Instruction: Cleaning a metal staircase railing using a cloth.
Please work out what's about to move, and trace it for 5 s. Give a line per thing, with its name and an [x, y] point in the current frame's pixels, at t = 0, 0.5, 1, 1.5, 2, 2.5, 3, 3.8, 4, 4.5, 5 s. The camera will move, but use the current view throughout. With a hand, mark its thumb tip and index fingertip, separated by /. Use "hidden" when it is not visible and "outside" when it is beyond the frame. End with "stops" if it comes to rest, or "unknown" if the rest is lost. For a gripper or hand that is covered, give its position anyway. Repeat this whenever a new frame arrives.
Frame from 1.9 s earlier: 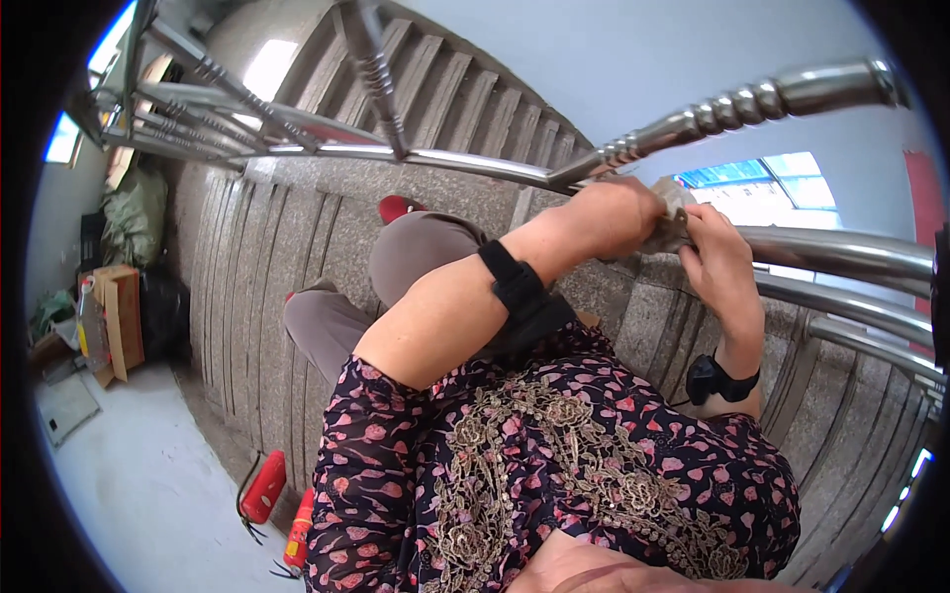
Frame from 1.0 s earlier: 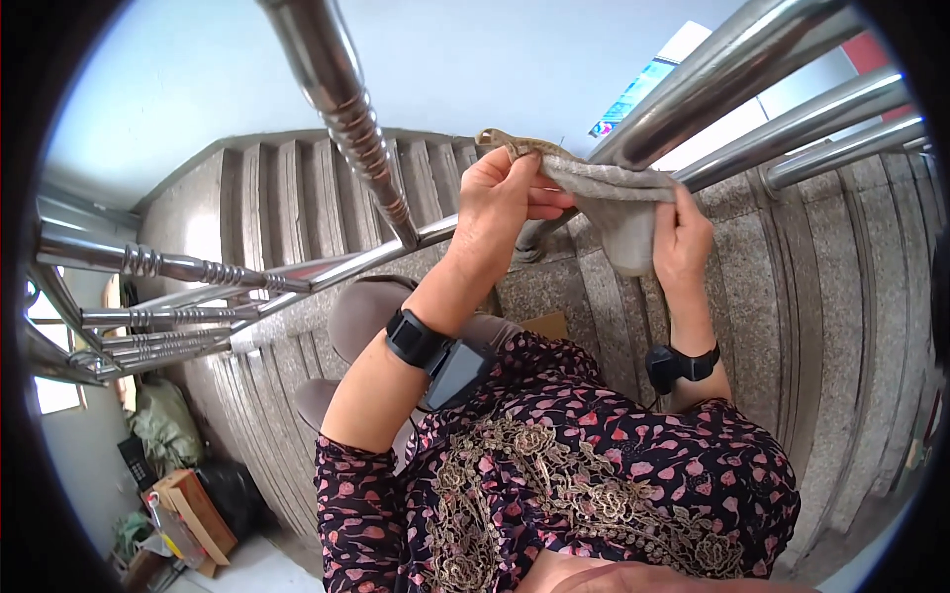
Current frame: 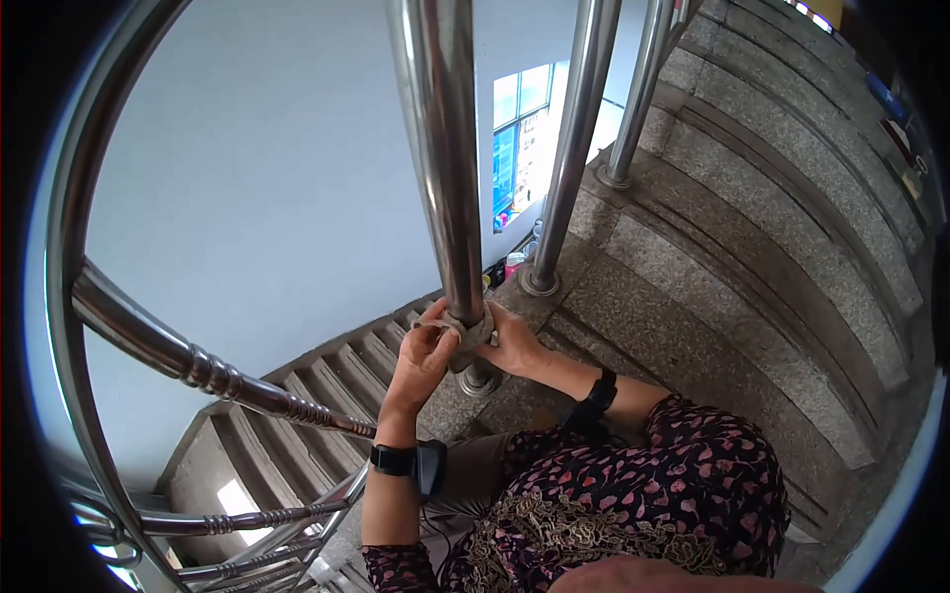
grey-beige cleaning cloth: [468, 332] [468, 187] [435, 74] [478, 334] [444, 386] [278, 399] [317, 379] [171, 534] [202, 512] [315, 496] [351, 491]
left hand: [453, 332]/[448, 306] [441, 225]/[391, 161] [375, 67]/[361, 21] [456, 338]/[445, 312] [423, 414]/[407, 375] [294, 460]/[222, 432] [316, 429]/[276, 402] [192, 560]/[165, 539] [219, 544]/[189, 528] [304, 509]/[307, 500] [337, 497]/[340, 500]
right hand: [467, 345]/[471, 304] [471, 181]/[492, 126] outside [473, 330]/[476, 300] [453, 404]/[427, 362] [272, 411]/[238, 330] [320, 382]/[303, 331] [174, 546]/[144, 518] [205, 521]/[170, 486] [322, 500]/[298, 490] [352, 493]/[340, 488]

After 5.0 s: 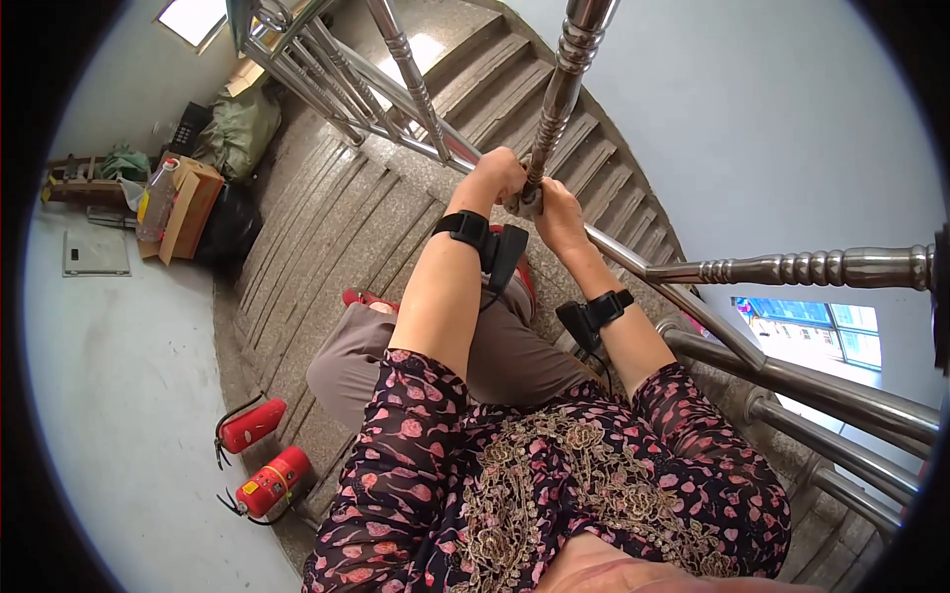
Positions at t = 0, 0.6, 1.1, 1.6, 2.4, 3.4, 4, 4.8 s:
grey-beige cleaning cloth: [527, 199] [528, 197] [406, 65] [410, 3] [450, 142] [473, 183] [489, 192] [395, 168]
left hand: [513, 181]/[507, 183] [517, 134]/[518, 145] [331, 61]/[353, 37] [381, 27]/outside [444, 153]/[440, 129] [486, 188]/[490, 175] [497, 200]/[508, 193] [419, 179]/[415, 181]
right hand: [529, 202]/[532, 188] [530, 196]/[531, 176] [442, 54]/[453, 8] [397, 2]/outside [437, 144]/[451, 129] [487, 186]/[487, 174] [503, 193]/[508, 186] [407, 139]/[396, 138]

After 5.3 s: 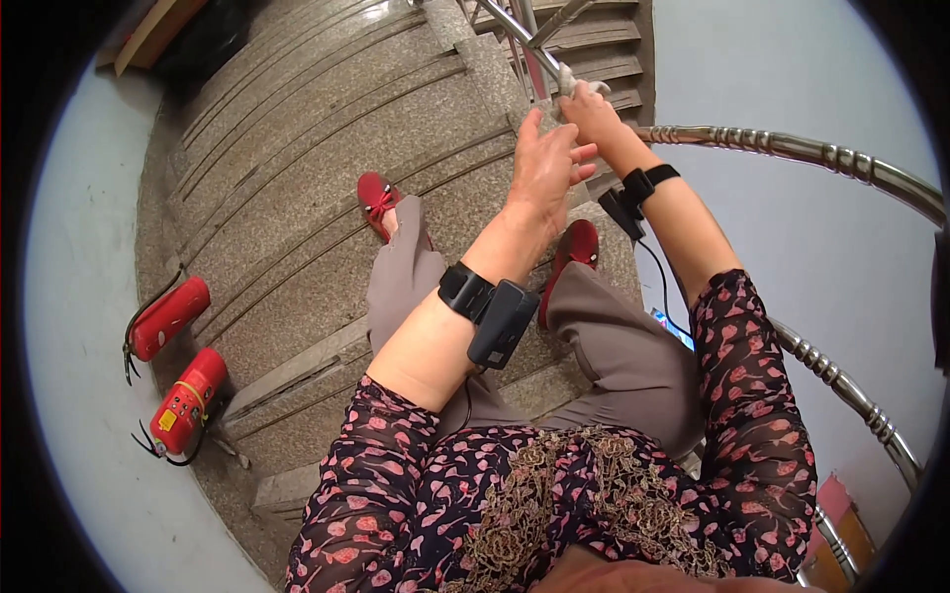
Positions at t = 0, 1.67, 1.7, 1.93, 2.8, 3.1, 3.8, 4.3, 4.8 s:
grey-beige cleaning cloth: [576, 86] [638, 192] [640, 201] [648, 283] [708, 370] [709, 366] [702, 368] [688, 337] [683, 404]
left hand: [578, 130]/[537, 117] [543, 170]/[536, 152] [538, 168]/[531, 150] [518, 161]/[515, 146] [755, 328]/[747, 308] [695, 304]/[700, 284] [690, 358]/[695, 340] [703, 347]/[704, 327] [706, 369]/[707, 365]
right hand: [566, 114]/[565, 107] [631, 247]/[631, 239] [634, 255]/[633, 248] [652, 321]/[649, 309] [683, 341]/[682, 327] [685, 395]/[689, 380] [682, 396]/[690, 385] [690, 344]/[685, 325] [706, 424]/[709, 406]

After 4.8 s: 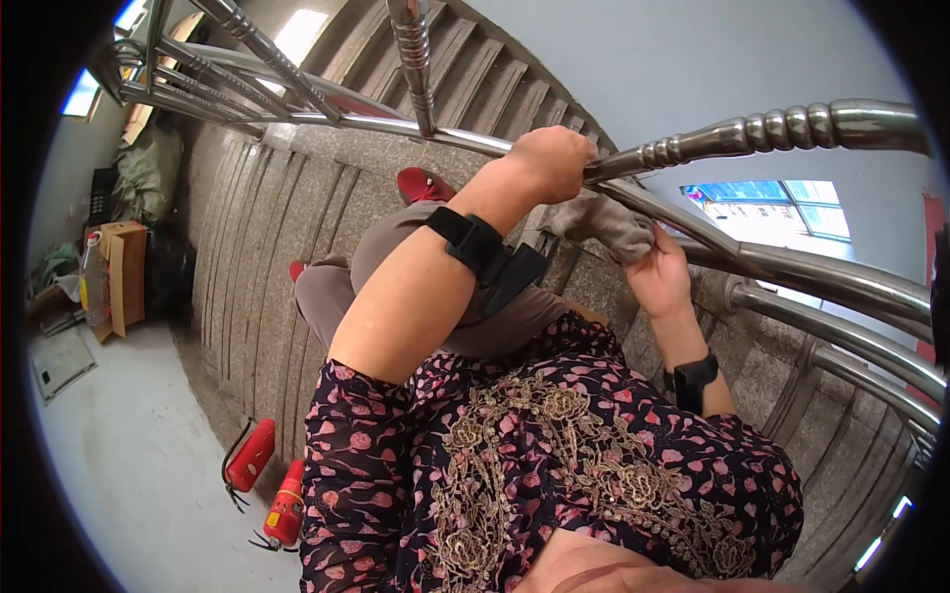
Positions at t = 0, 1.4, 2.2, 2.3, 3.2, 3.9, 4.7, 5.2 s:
grey-beige cleaning cloth: [604, 224] [595, 225] [424, 160] [417, 162] [366, 102] [460, 192] [448, 56] outside
left hand: [573, 170]/[580, 167] [575, 181]/[570, 171] [573, 104]/[557, 117] [577, 103]/[560, 115] [519, 42]/outside [381, 30]/[365, 22] [397, 30]/[409, 36] [403, 33]/[405, 38]
right hand: [660, 221]/[638, 201] [608, 257]/[603, 234] [443, 194]/[428, 178] [436, 193]/[420, 179] [360, 133]/[360, 129] [417, 142]/[424, 137] [418, 102]/[440, 33] [428, 42]/outside

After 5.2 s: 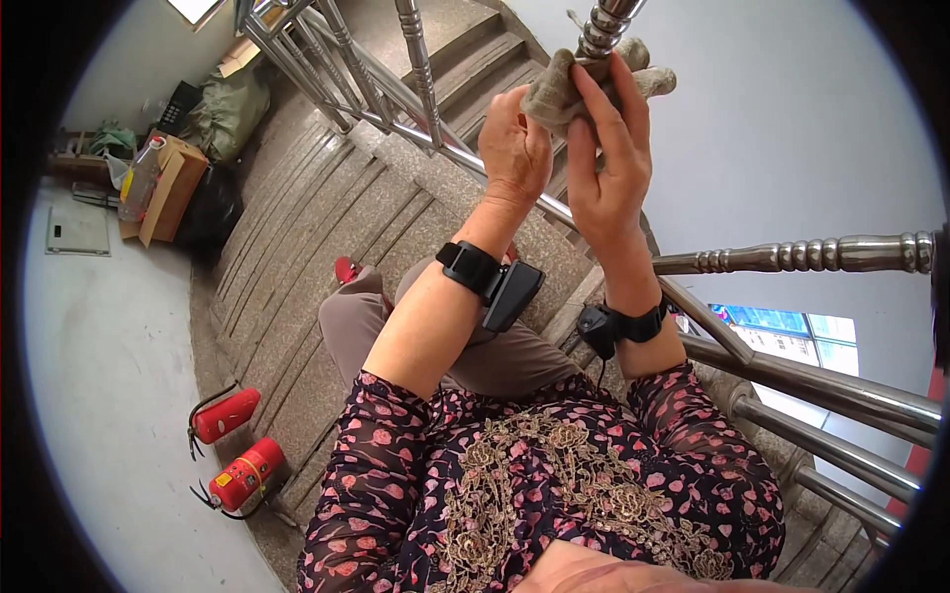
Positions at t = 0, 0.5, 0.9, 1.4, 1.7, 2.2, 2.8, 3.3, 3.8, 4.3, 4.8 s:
grey-beige cleaning cloth: [586, 86] [562, 117] [563, 158] [617, 186] [587, 154] [582, 113] [556, 140] [534, 172] [571, 91] outside [618, 50]
left hand: [543, 99]/[537, 101] [553, 101]/[544, 100] [549, 92]/[544, 117] [595, 136]/[605, 173] [549, 114]/[576, 126] [508, 82]/[504, 80] [535, 111]/[533, 112] [534, 157]/[535, 164] [545, 89]/[530, 53] [593, 24]/[612, 34] [577, 77]/[579, 96]
right hand: [576, 120]/[582, 73] [548, 141]/[562, 106] [571, 180]/[588, 143] [669, 179]/[665, 157] [642, 173]/[640, 155] [670, 131]/[666, 120] [578, 116]/[565, 103] [534, 194]/[523, 170] [604, 113]/[620, 72] outside [597, 62]/[614, 27]

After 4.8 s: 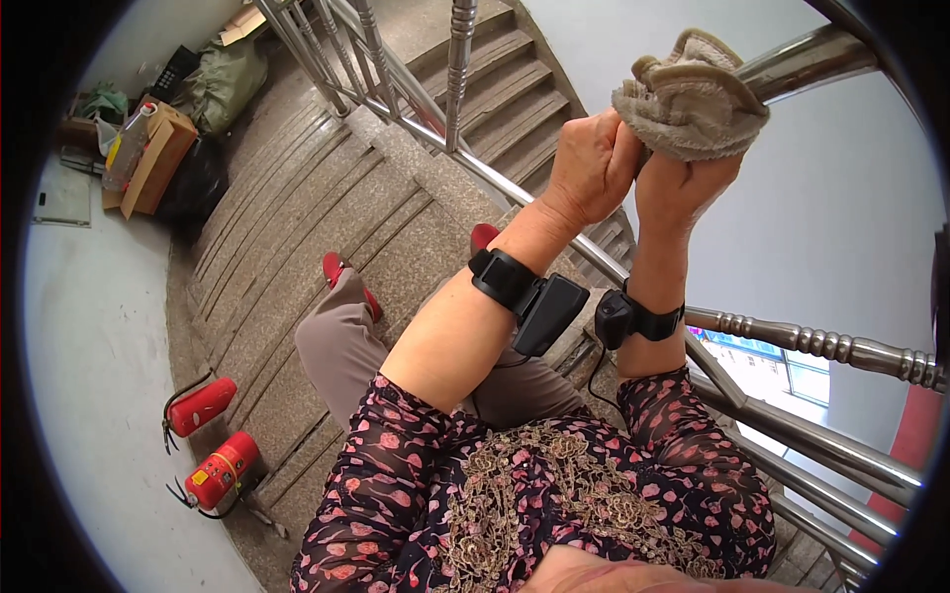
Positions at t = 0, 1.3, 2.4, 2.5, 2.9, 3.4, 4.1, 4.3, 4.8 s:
grey-beige cleaning cloth: [692, 104] [547, 193] [443, 30] [444, 35] [460, 78] [488, 122] [479, 91] [562, 146] [618, 151]
left hand: [642, 121]/[633, 136] [534, 212]/[527, 208] [470, 63]/[422, 43] [463, 63]/[427, 39] [463, 109]/[456, 92] [482, 131]/[485, 126] [461, 73]/[453, 64] [537, 93]/[537, 91] [615, 111]/[612, 94]
right hand: [671, 113]/[697, 81] [547, 204]/[555, 187] outside outside [465, 77]/[469, 67] [479, 124]/[484, 114] [473, 122]/[473, 108] [553, 185]/[555, 170] [616, 202]/[634, 176]

